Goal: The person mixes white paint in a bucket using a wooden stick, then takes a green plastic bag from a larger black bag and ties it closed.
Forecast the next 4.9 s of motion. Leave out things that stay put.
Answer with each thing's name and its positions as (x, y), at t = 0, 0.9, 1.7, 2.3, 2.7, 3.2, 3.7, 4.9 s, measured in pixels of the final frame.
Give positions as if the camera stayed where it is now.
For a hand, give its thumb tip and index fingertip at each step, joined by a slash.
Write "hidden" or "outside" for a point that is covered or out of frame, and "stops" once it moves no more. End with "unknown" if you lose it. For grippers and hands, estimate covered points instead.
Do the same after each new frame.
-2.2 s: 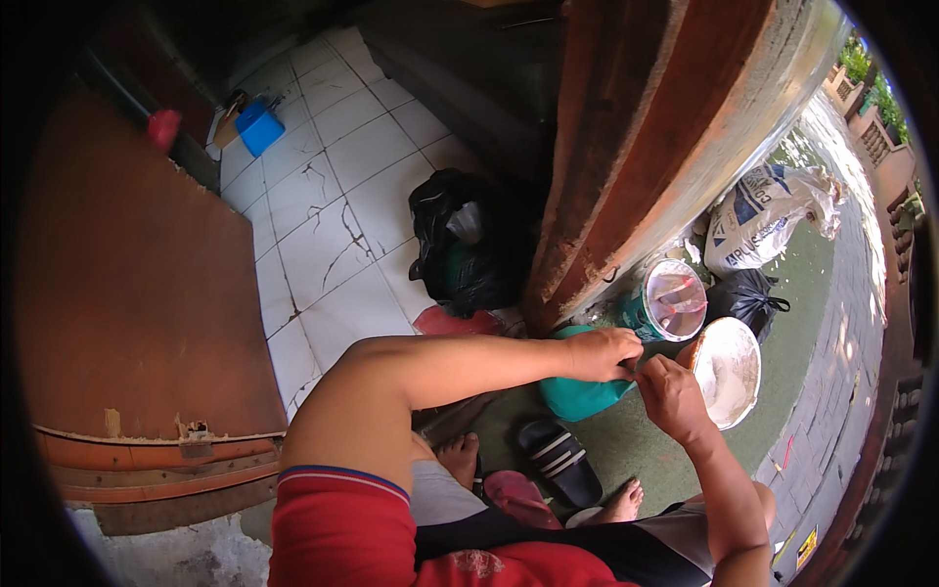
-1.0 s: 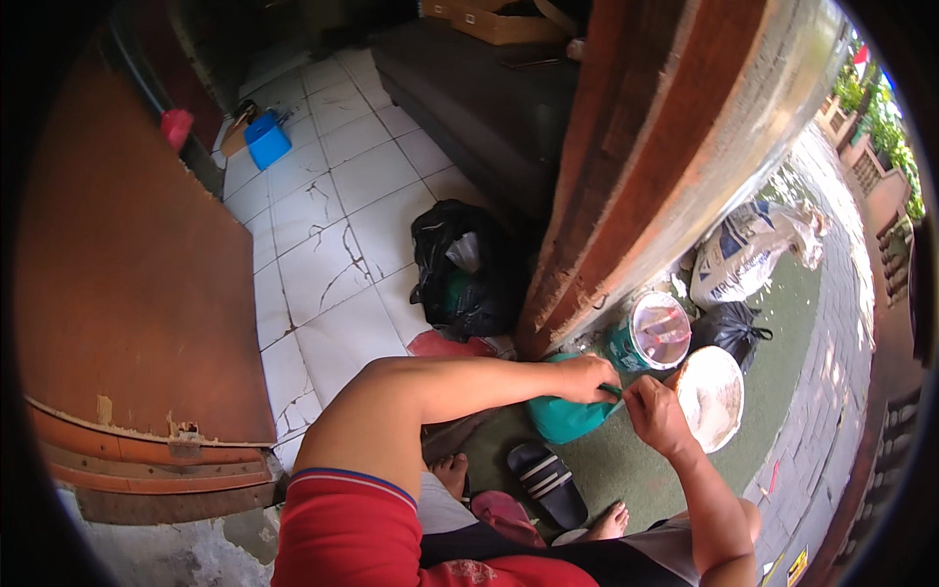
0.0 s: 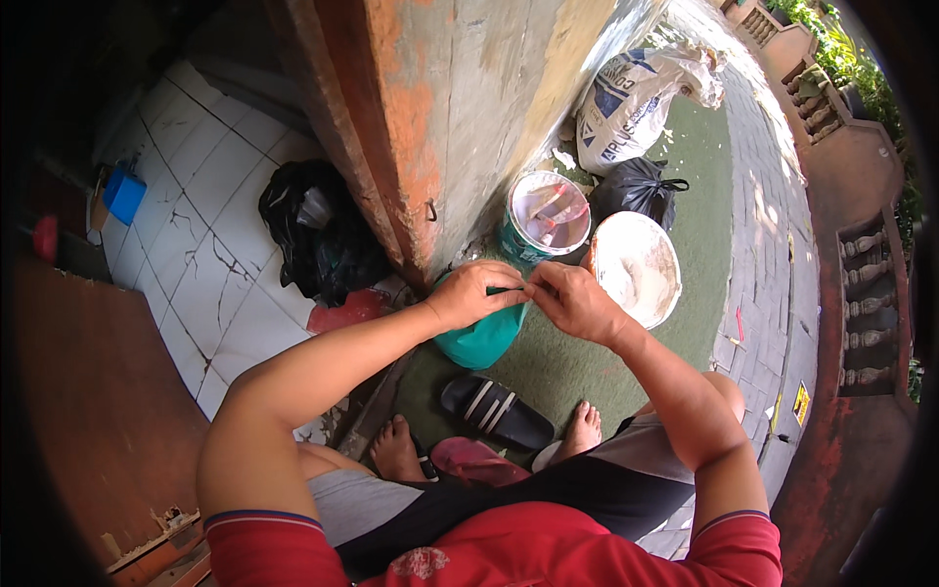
green plastic bag of paint: (480, 336) (483, 321) (479, 313) (464, 302) (462, 301) (465, 299) (470, 304) (475, 305)
left hand: (522, 302)/(524, 288) (526, 276)/(527, 284) (529, 285)/(529, 280) (521, 301)/(519, 286) (521, 305)/(525, 289) (527, 301)/(525, 287) (531, 321)/(535, 306) (531, 311)/(529, 300)
right hand: (533, 291)/(541, 287) (548, 261)/(550, 263) (532, 265)/(532, 274) (535, 276)/(539, 288) (542, 282)/(550, 296) (546, 281)/(551, 274) (541, 320)/(547, 313) (538, 298)/(537, 301)

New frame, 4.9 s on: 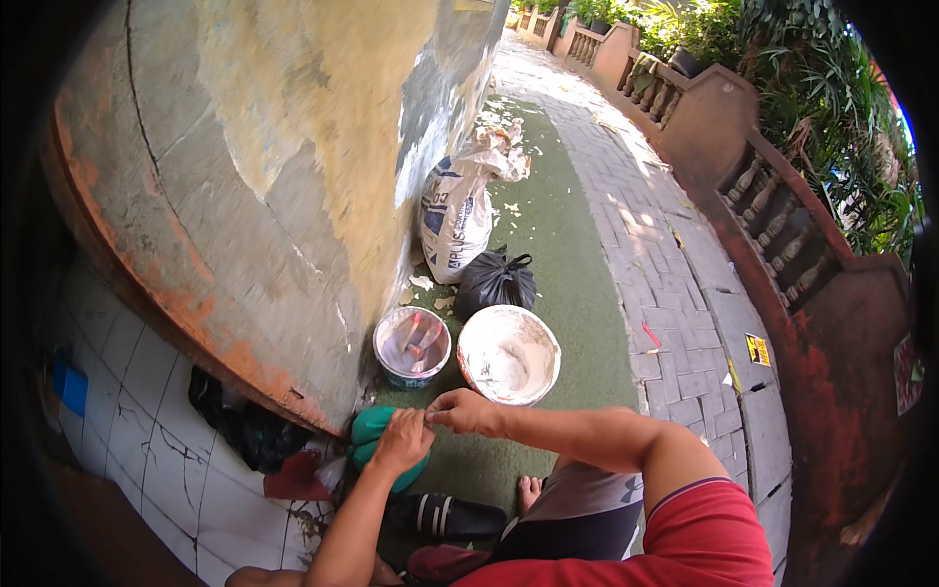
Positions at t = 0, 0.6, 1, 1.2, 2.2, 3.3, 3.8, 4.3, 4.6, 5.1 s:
green plastic bag of paint: (380, 440) (375, 438) (379, 437) (378, 438) (385, 446) (430, 447) (486, 465) (467, 462) (469, 453) (463, 455)
left hand: (428, 428)/(422, 419) (435, 432)/(427, 418) (440, 436)/(438, 417) (441, 436)/(437, 417) (406, 422)/(396, 415) (420, 458)/(417, 450) (491, 393)/(484, 406) (492, 380)/(475, 395) (504, 380)/(481, 385) (498, 392)/(470, 379)
right hand: (427, 416)/(430, 418) (423, 409)/(430, 423) (425, 400)/(429, 428) (426, 399)/(430, 428) (489, 313)/(500, 338) (459, 485)/(431, 418) (499, 441)/(452, 421) (492, 414)/(443, 428) (495, 404)/(445, 416) (495, 407)/(442, 415)

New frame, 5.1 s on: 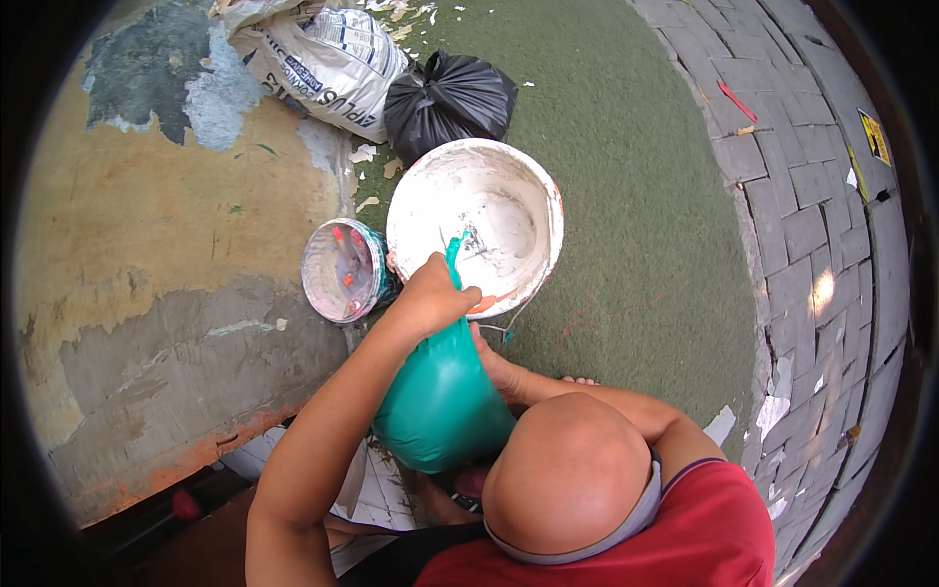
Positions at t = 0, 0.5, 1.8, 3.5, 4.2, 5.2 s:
green plastic bag of paint: (443, 399) (445, 395) (446, 378) (413, 390) (410, 400) (416, 403)
left hand: (474, 290)/(442, 274) (470, 283)/(450, 281) (448, 307)/(429, 295) (411, 354)/(413, 343) (410, 363)/(396, 346) (423, 378)/(387, 339)

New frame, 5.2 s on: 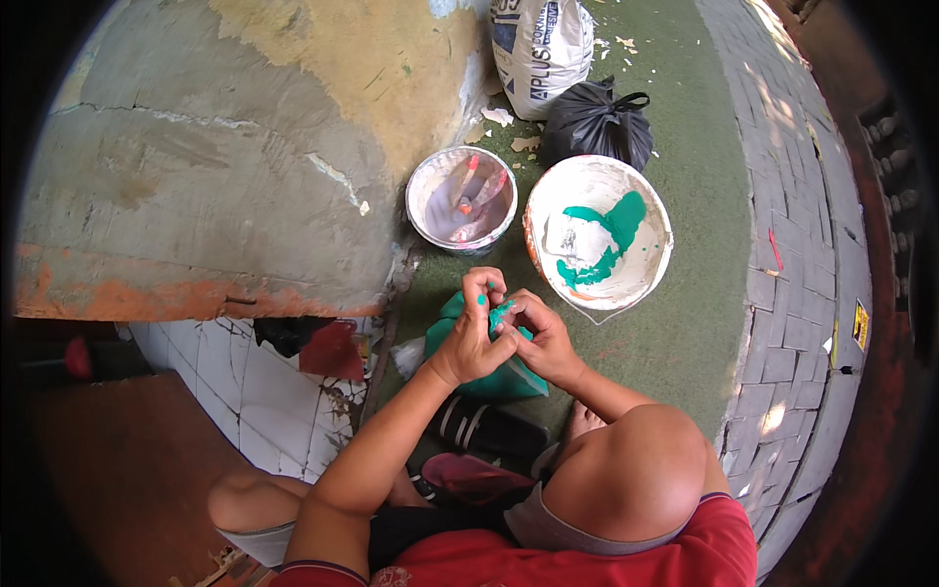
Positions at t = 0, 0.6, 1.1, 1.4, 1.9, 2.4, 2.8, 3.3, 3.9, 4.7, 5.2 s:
green plastic bag of paint: (484, 360) (483, 363) (484, 367) (484, 355) (473, 362) (446, 367) (416, 318) (412, 316) (413, 319) (420, 309) (421, 302)
left hand: (512, 336)/(497, 283) (520, 338)/(492, 278) (524, 346)/(494, 276) (490, 345)/(478, 297) (462, 347)/(456, 339) (435, 362)/(429, 353) (407, 323)/(400, 316) (396, 316)/(388, 294) (401, 308)/(398, 284) (392, 299)/(392, 287) (390, 304)/(393, 293)
right hand: (500, 329)/(502, 319) (499, 334)/(497, 316) (496, 334)/(493, 320) (497, 329)/(495, 320) (479, 337)/(475, 328) (454, 346)/(448, 340) (427, 308)/(425, 301) (411, 296)/(409, 290) (411, 297)/(412, 290) (408, 280)/(407, 263) (333, 212)/(347, 218)

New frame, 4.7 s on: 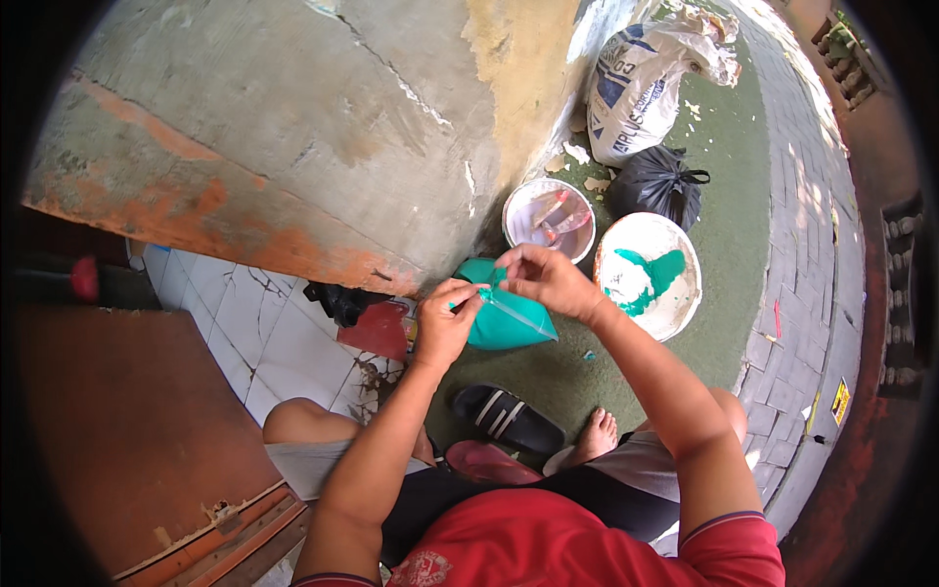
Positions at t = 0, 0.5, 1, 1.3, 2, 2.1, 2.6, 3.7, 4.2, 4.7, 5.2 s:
green plastic bag of paint: (503, 311) (503, 305) (492, 327) (489, 325) (506, 302) (511, 299) (514, 293) (508, 289) (517, 295) (511, 295) (506, 290)
left hand: (478, 297)/(481, 287) (475, 301)/(479, 292) (474, 299)/(471, 296) (478, 293)/(473, 287) (469, 283)/(467, 278) (468, 286)/(467, 280) (471, 284)/(474, 277) (475, 275)/(475, 270) (474, 282)/(477, 269) (477, 277)/(476, 272) (481, 273)/(479, 270)
right hand: (501, 285)/(500, 270) (451, 211)/(456, 218) (453, 224)/(437, 223) (466, 232)/(456, 214) (577, 223)/(570, 217) (580, 212)/(572, 207) (623, 221)/(617, 215) (510, 270)/(497, 247) (494, 274)/(482, 250) (493, 268)/(481, 255) (495, 265)/(493, 251)

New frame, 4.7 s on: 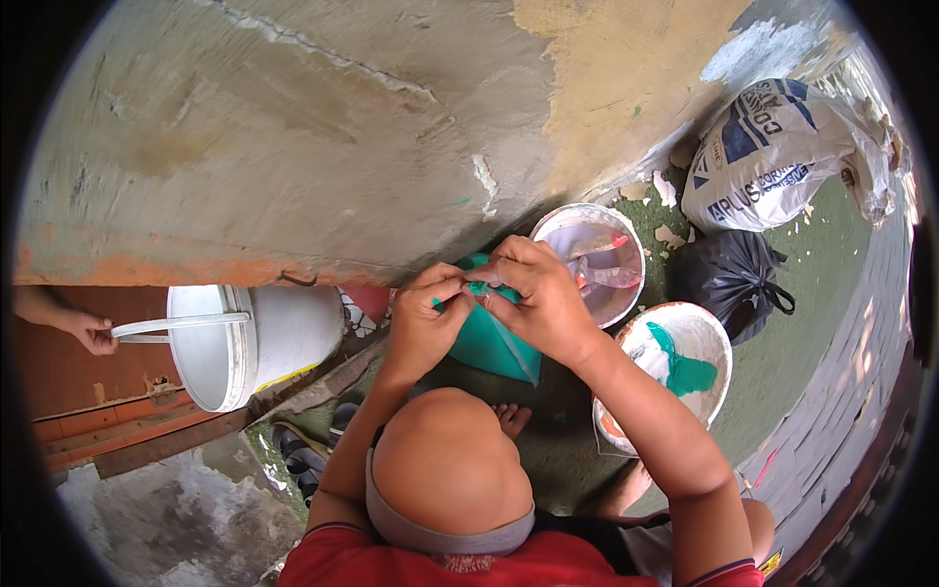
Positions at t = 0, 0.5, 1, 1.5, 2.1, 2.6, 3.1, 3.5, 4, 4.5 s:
green plastic bag of paint: (493, 338) (488, 331) (499, 317) (503, 317) (497, 316) (496, 317) (495, 317) (504, 318) (501, 326) (498, 328)
left hand: (469, 293)/(470, 287) (474, 292)/(472, 287) (465, 291)/(474, 278) (470, 291)/(474, 277) (468, 293)/(479, 279) (470, 289)/(480, 276) (466, 292)/(477, 278) (463, 292)/(470, 278) (456, 287)/(458, 276) (453, 283)/(454, 276)
right hand: (486, 297)/(475, 277) (486, 297)/(491, 281) (613, 274)/(618, 259) (656, 378)/(660, 353) (597, 287)/(601, 269) (527, 288)/(520, 261) (555, 279)/(558, 267) (549, 264)/(551, 268) (538, 257)/(536, 255) (537, 250)/(538, 253)

